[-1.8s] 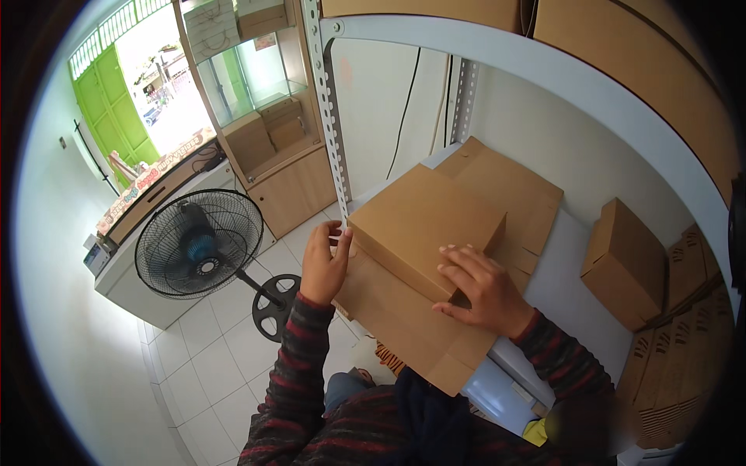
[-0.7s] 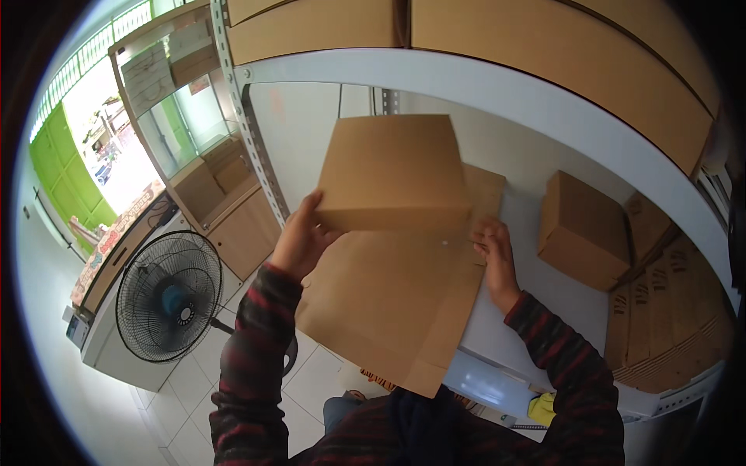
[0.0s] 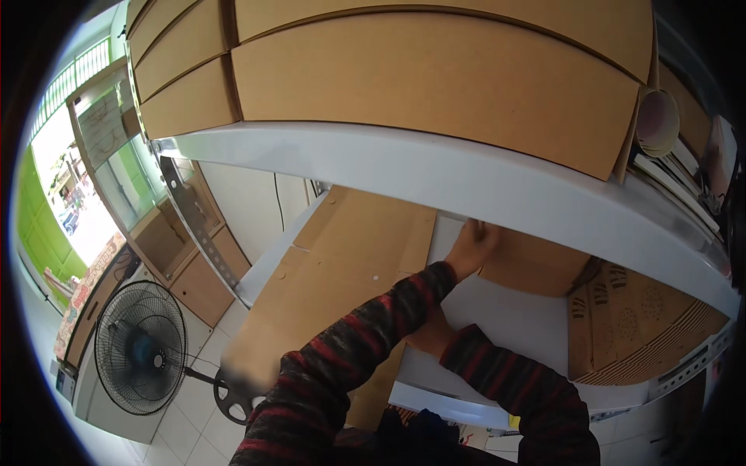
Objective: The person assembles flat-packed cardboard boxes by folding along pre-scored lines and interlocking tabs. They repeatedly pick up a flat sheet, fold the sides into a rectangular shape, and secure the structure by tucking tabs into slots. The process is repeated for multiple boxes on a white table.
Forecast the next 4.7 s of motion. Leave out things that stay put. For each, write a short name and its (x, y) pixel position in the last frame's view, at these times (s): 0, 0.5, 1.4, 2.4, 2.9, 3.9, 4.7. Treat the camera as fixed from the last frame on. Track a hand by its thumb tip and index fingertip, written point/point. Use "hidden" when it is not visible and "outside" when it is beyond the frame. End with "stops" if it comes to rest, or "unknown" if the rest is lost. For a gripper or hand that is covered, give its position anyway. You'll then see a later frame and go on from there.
assembled brown cardboard box: (536, 249) (538, 245) (511, 232) stops
die-cut brown cardboard box blank: (344, 276) (344, 276) (332, 308) (333, 303) (321, 303) (322, 290) (336, 294)
left hand: (505, 231)/(493, 218) (494, 243)/(490, 217) (249, 361)/(236, 341) (275, 374)/(281, 361) (267, 367)/(271, 350) (342, 415)/(330, 370) (286, 334)/(283, 320)
right hand: (386, 322)/(388, 302) (391, 317)/(389, 296) (403, 302)/(405, 296) (404, 297)/(406, 294) (362, 420)/(342, 363) (391, 339)/(377, 333) (365, 362)/(358, 350)

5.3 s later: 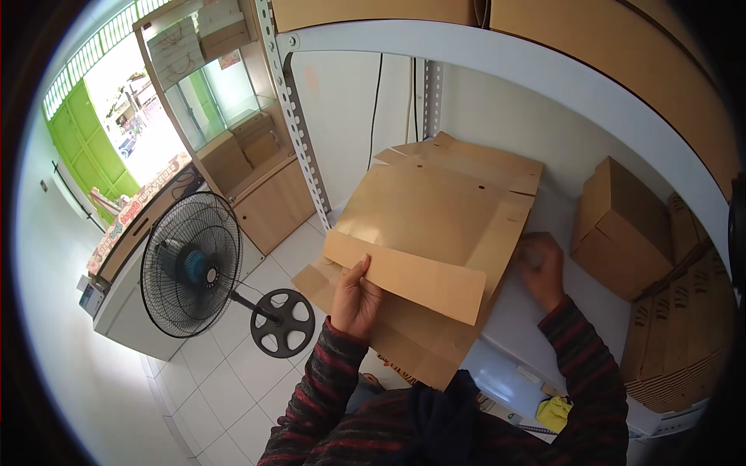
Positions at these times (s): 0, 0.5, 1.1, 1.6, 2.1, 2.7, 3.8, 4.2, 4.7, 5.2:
die-cut brown cardboard box blank: (437, 221) (435, 242) (468, 221) (476, 228) (458, 227) (429, 256) (484, 224) (436, 252) (435, 257) (441, 251)
left hand: (354, 258)/(367, 247) (353, 273)/(360, 254) (379, 272)/(381, 258) (387, 279)/(345, 251) (343, 290)/(326, 259) (323, 322)/(321, 284) (472, 275)/(454, 223) (282, 285)/(347, 265) (322, 323)/(321, 302) (334, 309)/(331, 286)
right hand: (518, 250)/(521, 240) (549, 207)/(526, 208) (547, 208)/(548, 196) (564, 205)/(562, 200) (561, 209)/(559, 200) (492, 265)/(493, 226) (541, 227)/(511, 222) (468, 296)/(460, 266) (544, 242)/(564, 206) (539, 223)/(536, 215)

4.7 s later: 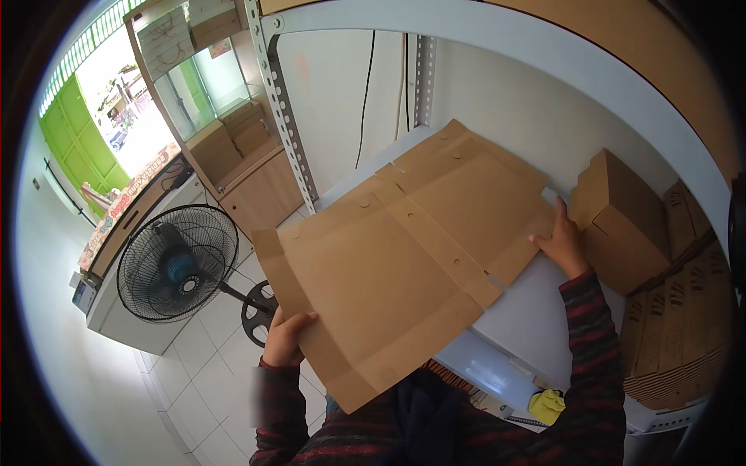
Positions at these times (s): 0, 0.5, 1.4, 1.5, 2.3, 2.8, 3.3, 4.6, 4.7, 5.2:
die-cut brown cardboard box blank: (425, 247) (432, 241) (412, 246) (424, 244) (475, 221) (440, 231) (472, 225) (457, 228) stops
left hand: (309, 315)/(309, 293) (322, 300)/(319, 277) (416, 295)/(415, 253) (418, 288)/(417, 248) (416, 242)/(417, 220) (405, 190)/(419, 179) (408, 219)/(414, 193) (404, 300)/(403, 295) (412, 306)/(412, 301) (416, 315)/(429, 304)
right hand: (538, 233)/(559, 197) (533, 213)/(530, 206) (462, 290)/(445, 262) (472, 280)/(456, 250) (545, 207)/(535, 206) (504, 256)/(481, 216) (541, 217)/(533, 210) (445, 325)/(445, 320) (448, 324)/(445, 319) (448, 321)/(452, 321)

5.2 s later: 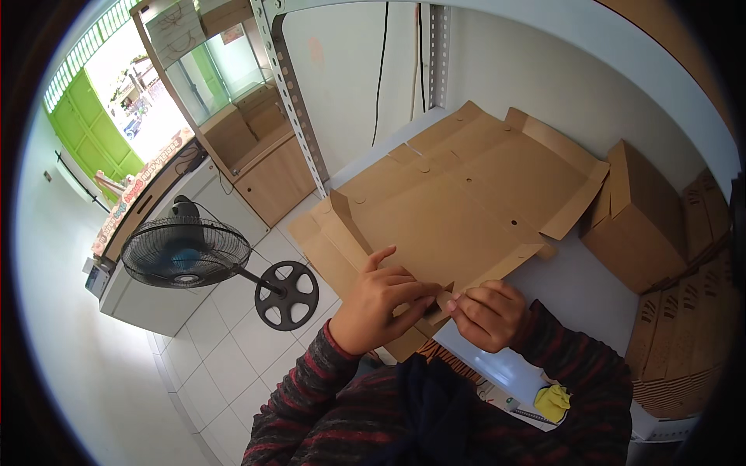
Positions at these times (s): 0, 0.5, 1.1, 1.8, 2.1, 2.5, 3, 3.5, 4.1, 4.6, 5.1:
die-cut brown cardboard box blank: (472, 212) (470, 212) (469, 212) (466, 211) (466, 212) (462, 211) (460, 210) (459, 216) (456, 207) (449, 225) (471, 243)
left hand: (425, 301)/(438, 291) (425, 306)/(443, 289) (423, 310)/(433, 292) (429, 310)/(436, 297) (426, 307)/(426, 300) (432, 303)/(427, 299) (426, 319)/(422, 306) (341, 219)/(327, 207) (329, 266)/(319, 220) (362, 340)/(396, 324) (405, 178)/(390, 183)
right hand: (457, 309)/(462, 309) (460, 315)/(456, 306) (458, 313)/(454, 304) (452, 298)/(451, 286) (445, 299)/(450, 292) (445, 300)/(450, 297) (450, 297)/(452, 285) (566, 222)/(567, 209) (578, 174)/(582, 155) (576, 223)/(583, 204) (555, 346)/(598, 338)

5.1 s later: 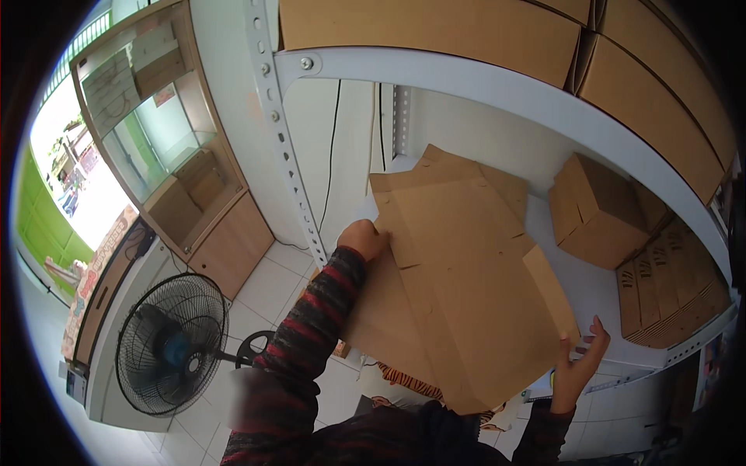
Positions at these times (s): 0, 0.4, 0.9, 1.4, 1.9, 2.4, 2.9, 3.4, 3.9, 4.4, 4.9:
die-cut brown cardboard box blank: (472, 280) (480, 280) (433, 249) (419, 268) (417, 265) (419, 261) (418, 259) (430, 262) stops
left hand: (387, 233)/(371, 240) (396, 222)/(384, 226) (364, 294)/(353, 299) (359, 342)/(349, 354) (476, 346)/(486, 327) (500, 314)/(500, 311) (497, 317)/(500, 314) (502, 324)/(507, 323) (505, 319)/(510, 315) (502, 325)/(506, 319) (503, 327)/(503, 319)
right hand: (567, 335)/(598, 316) (561, 350)/(579, 321) (569, 269)/(566, 243) (535, 252)/(526, 233) (530, 321)/(529, 314) (515, 325)/(523, 309) (516, 336)/(518, 334) (521, 341)/(526, 337) (525, 334)/(530, 331) stops

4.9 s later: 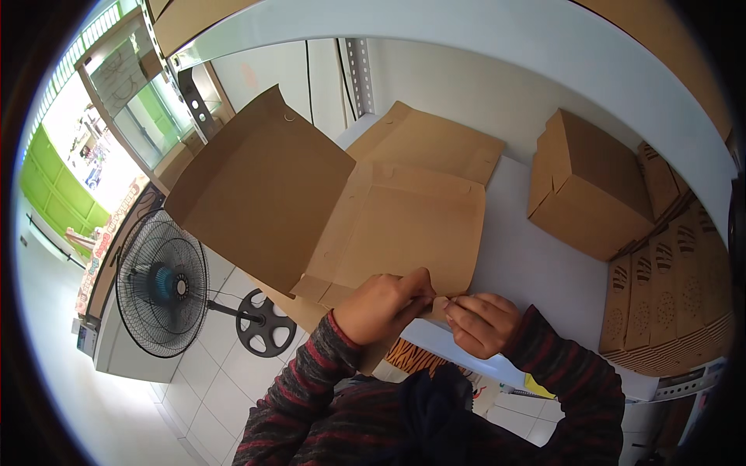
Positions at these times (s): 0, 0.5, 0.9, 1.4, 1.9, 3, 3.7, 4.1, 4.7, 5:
die-cut brown cardboard box blank: (345, 218) (344, 220) (343, 219) (340, 217) (342, 220) (350, 221) (350, 222) (361, 221) (320, 208) (318, 212)
left hand: (424, 305)/(424, 295) (428, 304)/(427, 298) (429, 309)/(440, 295) (424, 297)/(431, 288) (426, 299)/(432, 290) (467, 318)/(445, 314) (447, 335)/(445, 329) (315, 313)/(306, 301) (280, 297)/(287, 286) (330, 313)/(338, 294)
right hand: (453, 320)/(464, 320) (455, 324)/(465, 323) (455, 317)/(464, 316) (450, 299)/(453, 284) (452, 299)/(453, 291) (483, 237)/(496, 212) (492, 222)/(489, 221) (497, 201)/(494, 203) (432, 160)/(440, 135) (363, 277)/(360, 258)

